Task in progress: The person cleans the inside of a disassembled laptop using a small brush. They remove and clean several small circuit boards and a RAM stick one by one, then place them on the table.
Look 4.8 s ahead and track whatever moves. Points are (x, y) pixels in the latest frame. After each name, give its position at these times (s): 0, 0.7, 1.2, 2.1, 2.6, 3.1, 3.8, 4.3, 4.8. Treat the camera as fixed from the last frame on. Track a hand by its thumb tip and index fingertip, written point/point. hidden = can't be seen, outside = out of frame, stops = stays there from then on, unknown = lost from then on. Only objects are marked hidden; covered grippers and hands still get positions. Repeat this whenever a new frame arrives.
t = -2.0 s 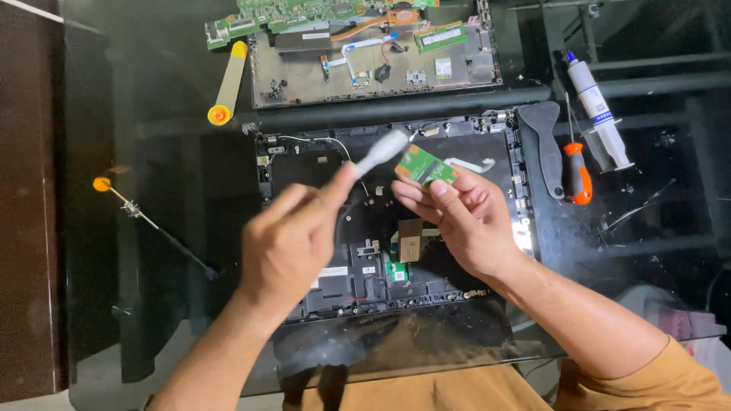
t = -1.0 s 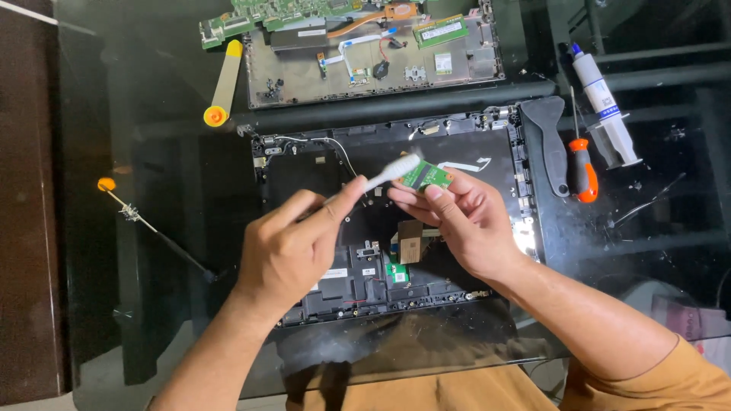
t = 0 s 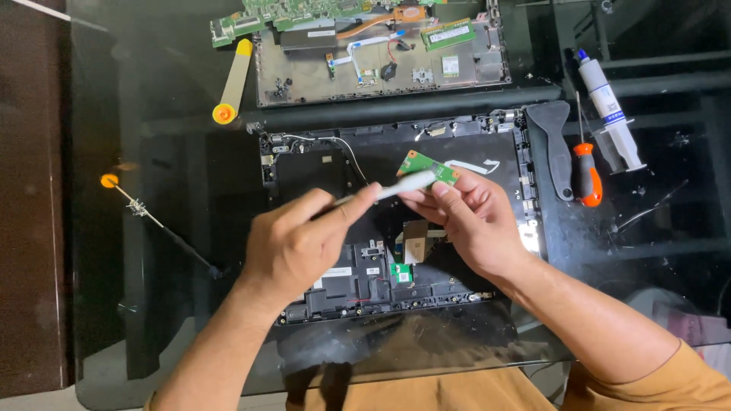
white toothbrush: (383, 194) (368, 188) (335, 159) (375, 195) (367, 186) (374, 186) (390, 187) (367, 192) (360, 166)
small green circuit board with ribbon cable: (428, 172) (426, 182) (443, 190) (430, 175) (421, 182) (419, 184) (411, 181) (413, 192) (425, 177)
left hand: (342, 205)/(377, 195) (324, 199)/(359, 191) (304, 184)/(332, 160) (341, 208)/(370, 191) (330, 201)/(362, 185) (338, 198)/(370, 185) (352, 196)/(386, 185) (350, 202)/(376, 195) (322, 189)/(356, 171)
right hand: (436, 185)/(418, 173) (431, 193)/(412, 185) (442, 190)/(429, 175) (425, 185)/(427, 148) (422, 185)/(416, 164) (421, 188)/(414, 166) (414, 185)/(409, 157) (415, 199)/(409, 176) (428, 184)/(425, 161)

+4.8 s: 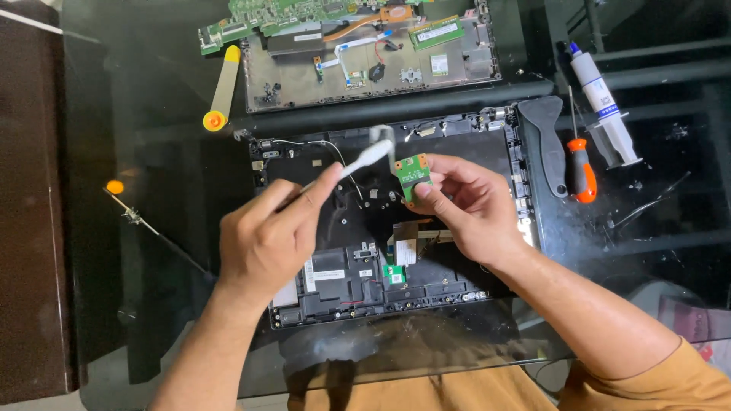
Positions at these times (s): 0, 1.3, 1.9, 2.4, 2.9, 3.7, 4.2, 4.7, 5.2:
white toothbrush: (346, 171) (352, 173) (362, 185) (363, 188) (359, 181) (354, 182) (375, 201) (384, 211) (365, 194)
left hand: (308, 195)/(342, 176) (313, 194)/(349, 180) (324, 206)/(358, 192) (323, 207)/(360, 194) (320, 202)/(356, 187) (316, 205)/(352, 188) (335, 211)/(372, 203) (345, 220)/(378, 213) (327, 208)/(363, 197)
right hand: (417, 187)/(413, 163) (418, 187)/(416, 162) (417, 192)/(415, 166) (414, 193)/(413, 167) (415, 189)/(413, 164) (424, 188)/(423, 157) (407, 204)/(408, 166) (405, 207)/(403, 167) (415, 199)/(410, 164)

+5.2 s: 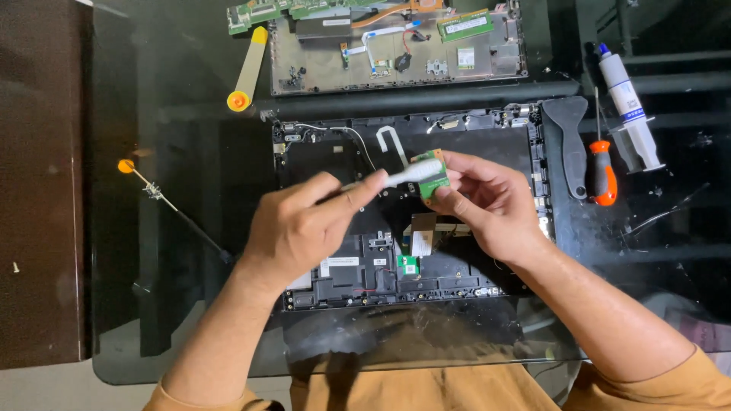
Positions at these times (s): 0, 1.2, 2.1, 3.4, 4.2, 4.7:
white toothbrush: (388, 182) (404, 192) (356, 161) (397, 196) (368, 179) (277, 127)
small green circuit board with ribbon cable: (432, 176) (432, 168) (413, 206) (429, 173) (440, 165) (469, 85)
left hand: (349, 194)/(387, 184) (360, 199)/(396, 193) (402, 212)/(380, 160) (368, 199)/(394, 193) (347, 190)/(368, 180) (261, 144)/(270, 121)
right hand: (435, 190)/(432, 155) (433, 188)/(435, 150) (420, 206)/(412, 189) (452, 171)/(435, 156) (457, 166)/(444, 151) (493, 91)/(492, 74)

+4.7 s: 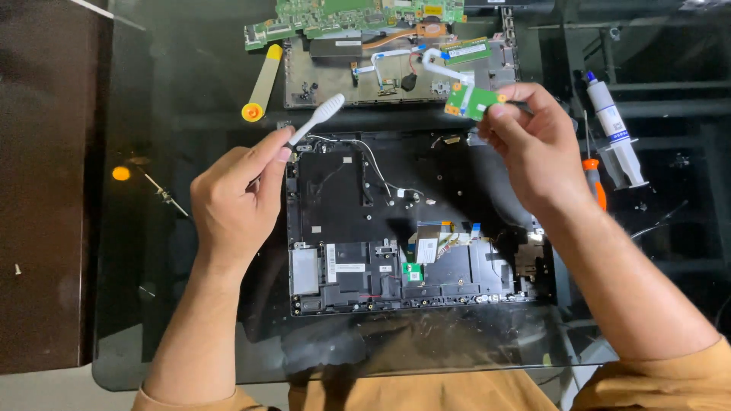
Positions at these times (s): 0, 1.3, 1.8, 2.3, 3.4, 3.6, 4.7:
white toothbrush: (297, 136) (285, 133) (287, 135) (319, 153) (420, 200) (411, 200) (401, 188)
small green circuit board with ribbon cable: (473, 103) (377, 80) stops
green RAM stick: (465, 50) (465, 50) (468, 50) (476, 115) (441, 206) (455, 193) (429, 221)
left hand: (281, 151)/(291, 131) (268, 150)/(274, 132) (272, 152)/(276, 132) (302, 169)/(316, 147) (374, 217)/(413, 199) (369, 220)/(404, 198) (347, 200)/(393, 188)
right hand: (495, 109)/(494, 94) (503, 46)/(511, 17) (480, 57)/(486, 34) (484, 117)/(488, 102) (450, 217)/(463, 197) (462, 205)/(472, 188) (438, 225)/(442, 210)

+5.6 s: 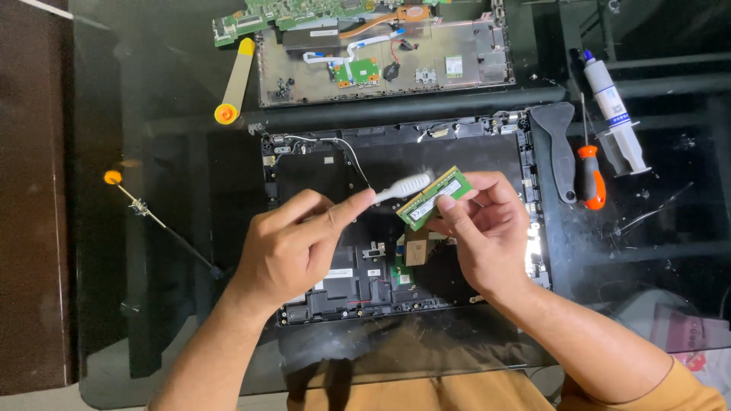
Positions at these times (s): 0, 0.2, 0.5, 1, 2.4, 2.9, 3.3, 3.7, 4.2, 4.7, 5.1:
white toothbrush: (378, 198) (381, 198) (382, 201) (394, 207) (379, 201) (380, 197) (402, 209) (406, 209) (389, 207) (399, 212) (369, 184)
green RAM stick: (434, 198) (444, 189) (455, 178) (451, 183) (405, 226) (459, 178) (428, 204) (423, 211) (434, 202) (437, 194) (450, 182)
left hand: (330, 208)/(367, 194) (319, 213)/(371, 197) (322, 216)/(373, 199) (336, 220)/(386, 205) (385, 237)/(387, 234) (340, 209)/(368, 196) (359, 216)/(392, 205) (366, 217)/(394, 205) (349, 217)/(377, 205) (361, 226)/(384, 206) (334, 202)/(356, 182)
right hand: (446, 202)/(453, 190) (455, 195)/(465, 187) (465, 185)/(477, 175) (463, 189)/(475, 178) (402, 237)/(401, 207) (456, 183)/(457, 165) (425, 208)/(424, 185) (417, 217)/(418, 193) (432, 206)/(433, 184) (440, 207)/(435, 179) (451, 190)/(446, 177)

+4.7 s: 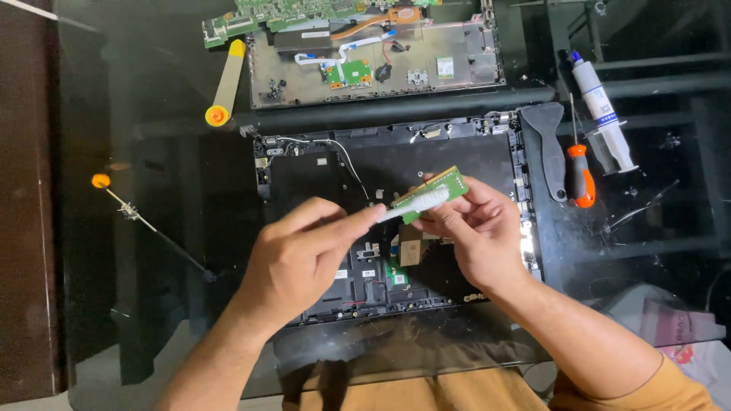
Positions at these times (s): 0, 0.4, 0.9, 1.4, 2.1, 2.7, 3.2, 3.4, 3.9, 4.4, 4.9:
white toothbrush: (393, 212) (362, 185) (370, 190) (361, 185) (395, 231) (358, 185) (379, 211) (389, 228) (386, 207) (390, 214) (395, 218)
green RAM stick: (429, 194) (442, 183) (448, 179) (440, 183) (421, 230) (424, 225) (418, 222) (419, 218) (440, 190) (443, 183) (443, 182)
left hand: (355, 227)/(378, 207) (328, 204)/(350, 183) (338, 209)/(356, 187) (328, 202)/(348, 182) (354, 237)/(384, 225) (322, 202)/(346, 182) (347, 224)/(369, 204) (347, 237)/(379, 222) (350, 217)/(373, 200) (348, 223)/(377, 207) (347, 222)/(384, 211)
right hand: (433, 207)/(428, 179) (444, 190)/(439, 177) (448, 187)/(445, 165) (441, 191)/(436, 178) (414, 238)/(402, 221) (418, 230)/(407, 211) (417, 227)/(408, 221) (421, 231)/(407, 202) (442, 203)/(441, 192) (448, 196)/(447, 184) (448, 192)/(446, 181)

